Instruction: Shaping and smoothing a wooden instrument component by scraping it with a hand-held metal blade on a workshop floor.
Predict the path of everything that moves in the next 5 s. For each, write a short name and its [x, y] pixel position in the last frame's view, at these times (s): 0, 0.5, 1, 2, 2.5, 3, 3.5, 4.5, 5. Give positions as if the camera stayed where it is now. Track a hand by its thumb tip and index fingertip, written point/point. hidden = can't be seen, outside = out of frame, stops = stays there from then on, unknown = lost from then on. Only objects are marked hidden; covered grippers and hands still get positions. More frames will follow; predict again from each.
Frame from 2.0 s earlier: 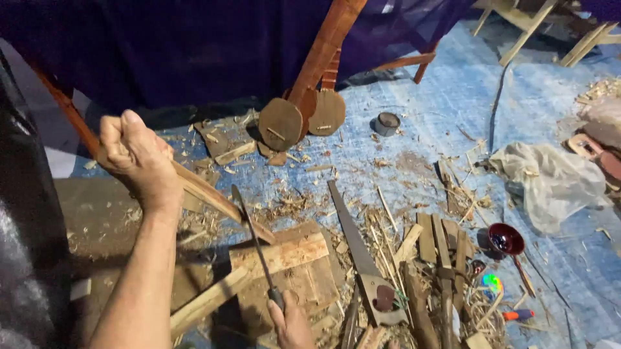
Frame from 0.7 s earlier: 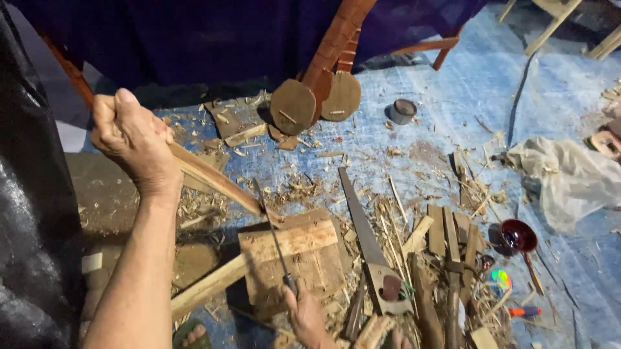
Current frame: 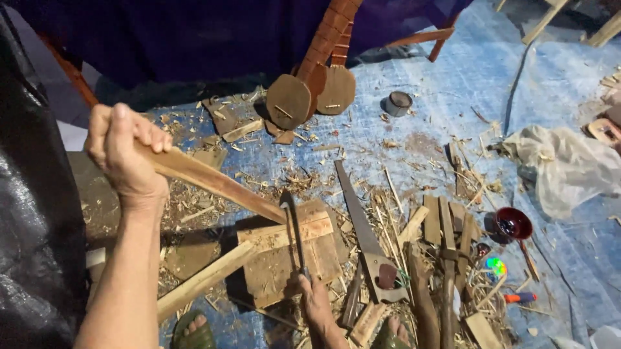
long tapered wooden instrument neck: [199, 174] [212, 191] [203, 193] [148, 212] [228, 151] [175, 152] [93, 155] [154, 141] [162, 150]
hooked metal blade with handle: [298, 247] [265, 243] [278, 246] [280, 220] stops
left hand: [124, 109]/[131, 135] [141, 129]/[155, 157] [131, 135]/[140, 161] outside [222, 160]/[215, 130] [145, 143]/[153, 113] [80, 139]/[96, 126] [132, 131]/[140, 115] [118, 125]/[143, 109]
right hand: [301, 277]/[293, 282] [270, 281]/[275, 287] [280, 281]/[278, 283] [356, 226]/[350, 220] [384, 216]/[369, 215] [367, 224]/[339, 218] [296, 236]/[298, 221] [272, 237]/[260, 243] [283, 234]/[271, 258]

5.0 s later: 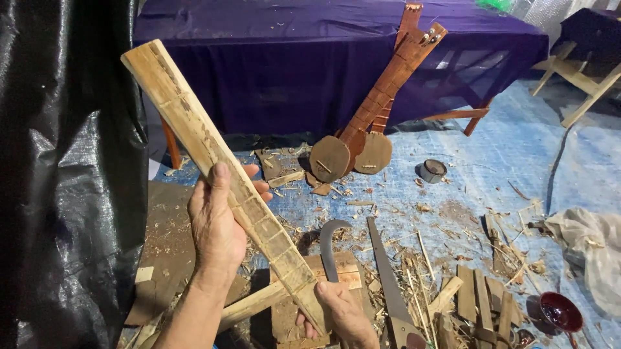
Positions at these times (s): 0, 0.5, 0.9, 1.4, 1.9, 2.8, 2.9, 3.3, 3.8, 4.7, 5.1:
long tapered wooden instrument neck: [236, 192] [243, 204] [226, 208] [217, 227] [234, 214] [278, 237] [279, 237] [268, 242] [266, 243] [258, 241] [261, 239]
hooked metal blade with handle: [329, 264] [329, 264] [329, 264] [329, 264] [329, 264] [350, 270] [349, 271] [326, 281] stops
left hand: [219, 172]/[234, 161] [225, 170]/[239, 158] [184, 165]/[203, 156] [111, 187]/[156, 181] [201, 168]/[184, 165] [273, 214]/[277, 218] [273, 216]/[278, 217] [251, 211]/[243, 212] [235, 206]/[230, 218] [230, 207]/[222, 220] [230, 204]/[221, 218]
right hand: [320, 281]/[306, 303] [324, 297]/[315, 299] [337, 292]/[328, 286] [366, 276]/[354, 276] [364, 290]/[362, 288] [333, 305]/[336, 305] [332, 300]/[333, 309] [309, 311]/[309, 322] [307, 320]/[312, 331] [314, 323]/[316, 327] [308, 326]/[313, 331]

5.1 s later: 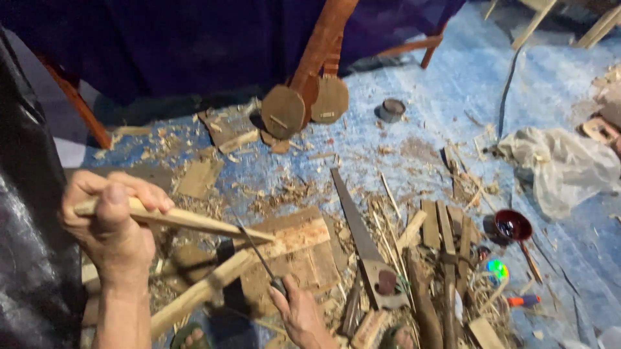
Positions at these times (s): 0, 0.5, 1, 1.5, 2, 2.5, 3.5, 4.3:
hooked metal blade with handle: [258, 254] [268, 253] [270, 244] [234, 242] [250, 241] [255, 250] [266, 252] [245, 241]
left hand: [120, 185]/[120, 203] [109, 185]/[105, 200] [114, 184]/[106, 189] [113, 180]/[109, 184] [113, 179]/[108, 186] [113, 177]/[111, 183] [119, 178]/[120, 180] [113, 177]/[117, 182]
right hand: [273, 291]/[280, 294] [281, 291]/[283, 292] [279, 277]/[281, 286] [252, 283]/[263, 294] [265, 280]/[273, 290] [266, 281]/[276, 292] [275, 284]/[280, 283] [264, 284]/[269, 289]

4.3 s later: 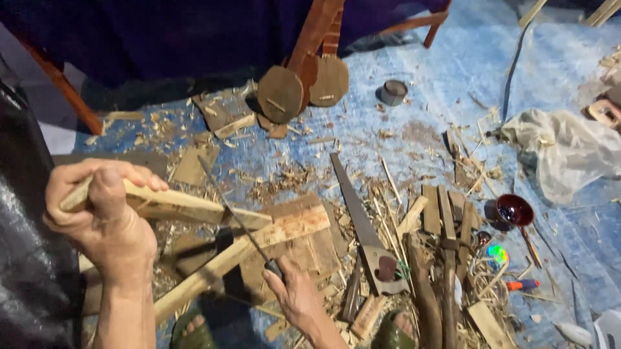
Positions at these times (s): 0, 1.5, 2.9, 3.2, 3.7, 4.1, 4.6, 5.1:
long tapered wooden instrument neck: [175, 207] [173, 224] [168, 227] [169, 225] [171, 224] [171, 221] [170, 218] [168, 216]
hooked metal blade with handle: [247, 233] [234, 244] [241, 246] [258, 249] [249, 251] [274, 250] [230, 239] [268, 239]
left hand: [104, 172]/[110, 176] [78, 200]/[67, 204] [82, 203]/[68, 205] [86, 197]/[74, 198] [87, 199]/[74, 199] [83, 197]/[72, 196] [87, 199]/[72, 189] [69, 187]/[63, 189]
right hand: [267, 273]/[273, 279] [260, 284]/[265, 297] [269, 287]/[277, 295] [276, 289]/[285, 297] [273, 292]/[281, 288] [284, 282]/[286, 286] [257, 287]/[267, 296] [283, 286]/[287, 292]

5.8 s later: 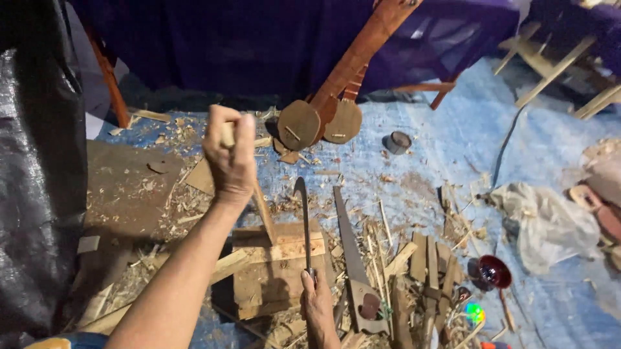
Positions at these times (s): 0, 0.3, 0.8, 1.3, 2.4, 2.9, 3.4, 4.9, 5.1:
long tapered wooden instrument neck: [256, 192] [274, 204] [283, 124] [286, 125] [288, 125] [286, 117] [282, 201] [239, 174] [193, 174]
hooked metal blade with handle: [308, 242] [302, 240] [282, 240] [282, 255] [285, 249] [292, 242] [288, 248] [291, 249] [304, 244]
left hand: [249, 119]/[245, 129] [293, 112]/[287, 123] [299, 112]/[295, 121] [302, 113]/[296, 120] [303, 115]/[298, 119] [303, 107]/[297, 113] [292, 117]/[287, 123] [209, 112]/[208, 118] [69, 85]/[76, 98]
right hand: [305, 273]/[303, 276] [297, 270]/[298, 274] [289, 269]/[286, 277] [284, 290]/[285, 284] [283, 288]/[281, 286] [285, 280]/[287, 264] [284, 294]/[281, 290] [285, 280]/[285, 282] [298, 278]/[304, 266]

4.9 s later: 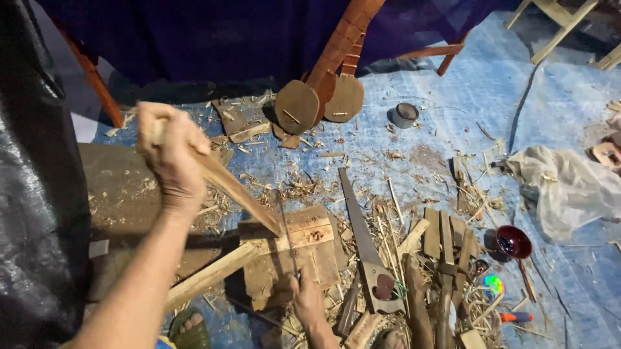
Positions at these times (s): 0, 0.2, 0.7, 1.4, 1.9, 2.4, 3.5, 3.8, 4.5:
long tapered wooden instrument neck: [221, 178] [167, 186] [165, 187] [160, 190] [126, 122] [132, 142] [243, 198] [252, 194] [234, 211]
hooked metal blade with handle: [290, 247] [304, 240] [305, 288] [305, 288] [305, 288] [305, 288] [301, 233] [307, 228] [274, 249]
left hand: [179, 116]/[180, 122] [3, 105]/[15, 119] unknown
right hand: [291, 274]/[292, 276] [305, 270]/[310, 258] [356, 231]/[338, 222] [387, 249]/[376, 240] [360, 235]/[351, 226] [326, 233]/[321, 228] [299, 248]/[302, 235] [293, 244]/[295, 229] [269, 273]/[269, 249]

